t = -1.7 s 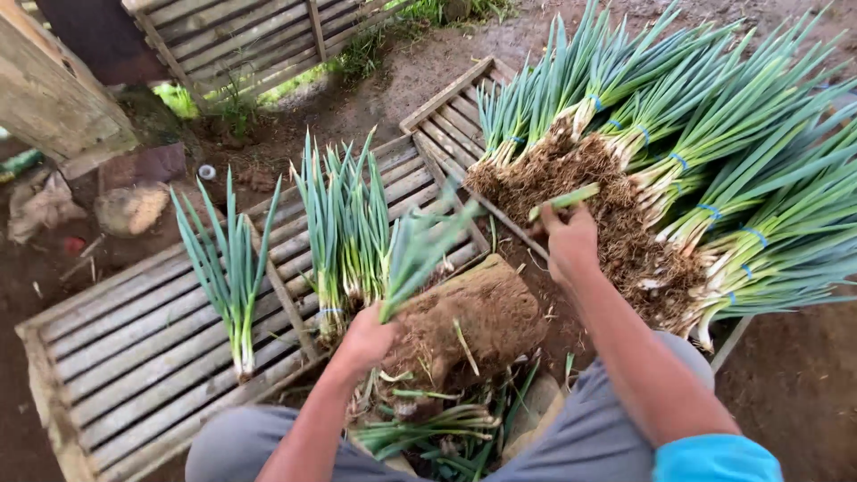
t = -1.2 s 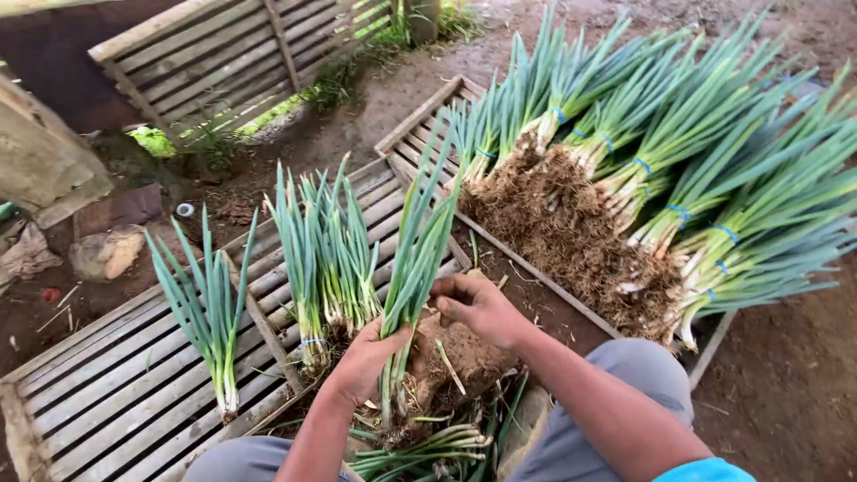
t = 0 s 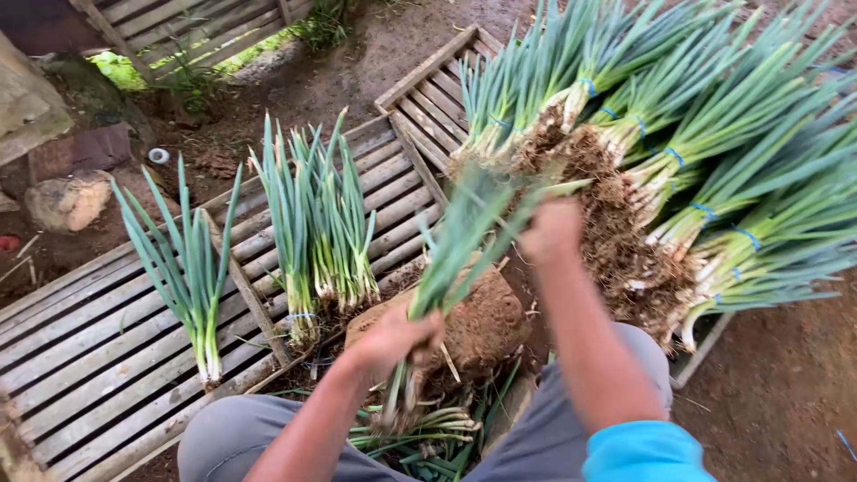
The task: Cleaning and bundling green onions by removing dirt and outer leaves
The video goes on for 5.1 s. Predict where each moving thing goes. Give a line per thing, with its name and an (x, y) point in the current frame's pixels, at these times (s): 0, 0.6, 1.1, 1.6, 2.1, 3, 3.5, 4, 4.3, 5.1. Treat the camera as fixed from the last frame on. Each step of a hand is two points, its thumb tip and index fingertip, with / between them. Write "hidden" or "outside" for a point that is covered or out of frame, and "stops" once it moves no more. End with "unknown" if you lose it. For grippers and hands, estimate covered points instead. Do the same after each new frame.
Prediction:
bunch of green onions: (442, 274) (437, 265) (426, 252) (416, 243) (282, 219) outside outside (149, 190) (283, 224) (323, 202)
small bunch of green onions: (194, 288) (194, 288) (194, 288) (194, 288) (194, 288) (194, 288) (221, 251) (302, 178) (322, 210) (383, 182)
left hand: (442, 312)/(447, 320) (425, 299)/(426, 251) (408, 273)/(438, 299) (415, 268)/(440, 300) (308, 241)/(330, 242) (7, 328)/(23, 327) (61, 287)/(70, 289) (169, 240)/(224, 221) (319, 247)/(333, 221) (390, 237)/(364, 208)
right hand: (528, 193)/(529, 194) (433, 280)/(413, 260) (450, 261)/(420, 211) (413, 228)/(413, 216) (380, 213)/(364, 207) (214, 363)/(216, 338) (246, 289)/(256, 249) (326, 283)/(333, 194) (364, 310)/(360, 230) (410, 272)/(407, 219)

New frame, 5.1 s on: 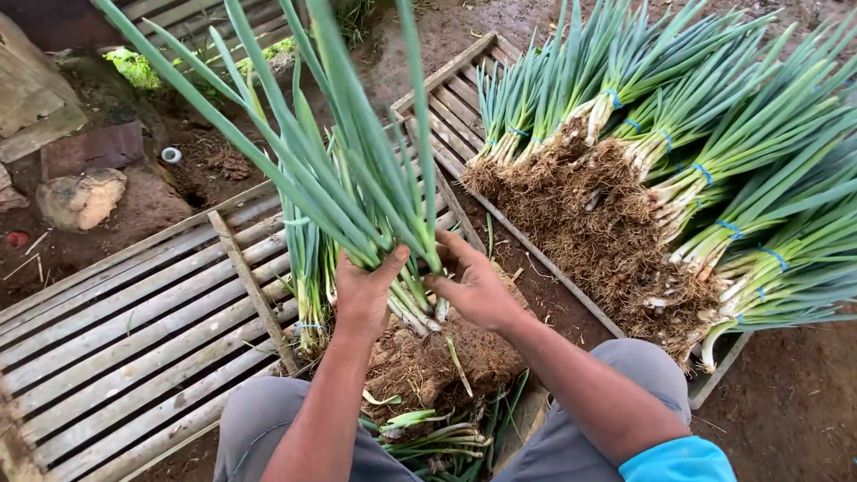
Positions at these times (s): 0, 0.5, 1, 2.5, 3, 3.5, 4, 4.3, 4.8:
bunch of green onions: (341, 214) (317, 213) (292, 219) (378, 217) (365, 219) (362, 220) (364, 221) (374, 228) (389, 245)
small bunch of green onions: (402, 194) (457, 180) (499, 168) hidden hidden hidden hidden hidden hidden
left hand: (409, 252)/(382, 221) (407, 247)/(387, 235) (364, 242)/(350, 231) (421, 257)/(401, 231) (423, 252)/(404, 239) (416, 254)/(408, 248) (427, 263)/(416, 248) (431, 265)/(422, 251) (450, 260)/(456, 259)
right hand: (428, 288)/(427, 234) (432, 253)/(438, 218) (455, 245)/(452, 230) (432, 273)/(424, 244) (426, 277)/(418, 252) (415, 289)/(410, 269) (379, 320)/(413, 276) (413, 330)/(407, 296) (457, 283)/(453, 264)

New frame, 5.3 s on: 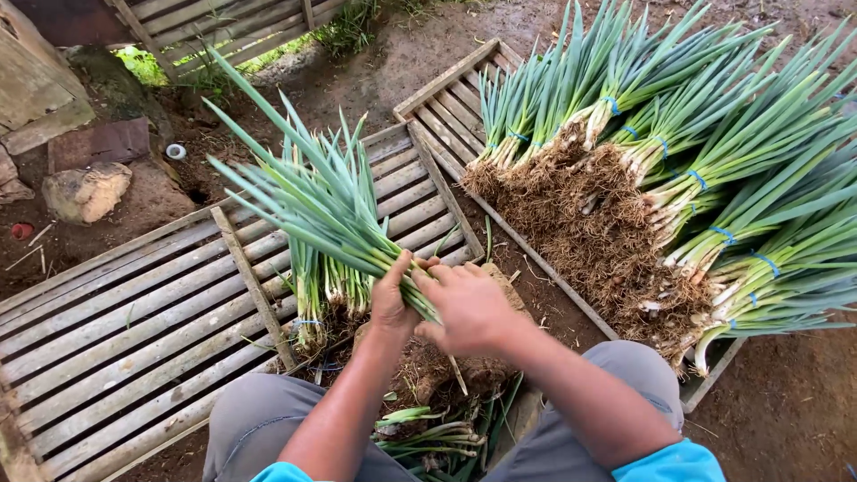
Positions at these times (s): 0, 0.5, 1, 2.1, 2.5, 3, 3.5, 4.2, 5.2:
bunch of green onions: (348, 234) (437, 235) (452, 252) (357, 217) (351, 220) (356, 226) (357, 231) (350, 224) (345, 223)
left hand: (408, 248)/(422, 259) (484, 308)/(485, 289) (500, 319)/(494, 304) (403, 246)/(417, 232) (380, 247)/(408, 240) (384, 245)/(399, 268) (377, 258)/(409, 259) (385, 239)/(388, 244) (360, 246)/(377, 233)
right hand: (412, 331)/(411, 276) (445, 235)/(461, 195) (459, 218)/(465, 189) (434, 299)/(433, 272) (417, 305)/(419, 286) (423, 315)/(428, 281) (414, 328)/(417, 296) (426, 307)/(424, 279) (413, 321)/(406, 283)

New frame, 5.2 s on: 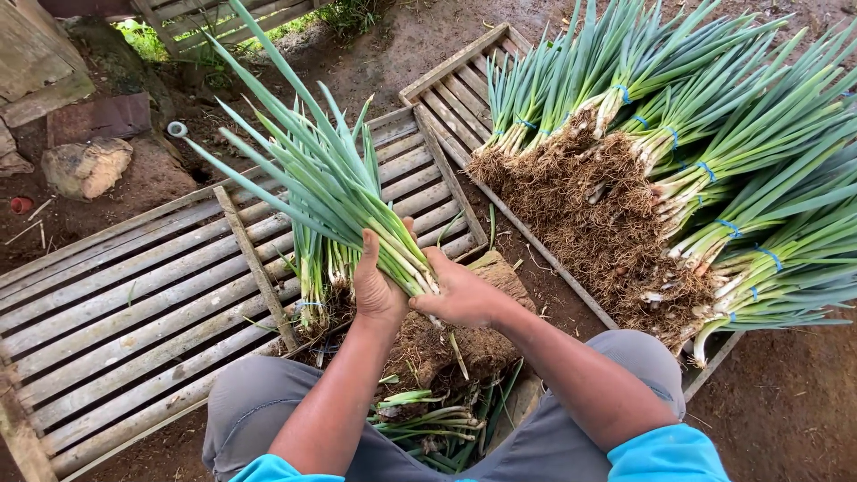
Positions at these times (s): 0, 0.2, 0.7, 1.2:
bunch of green onions: (351, 204) (347, 197) (282, 228) (276, 234)
left hand: (365, 227)/(382, 216) (402, 232)/(404, 218) (369, 222)/(351, 220) (334, 225)/(347, 236)
right hand: (418, 303)/(411, 265) (417, 308)/(411, 270) (479, 237)/(427, 216) (447, 250)/(398, 226)

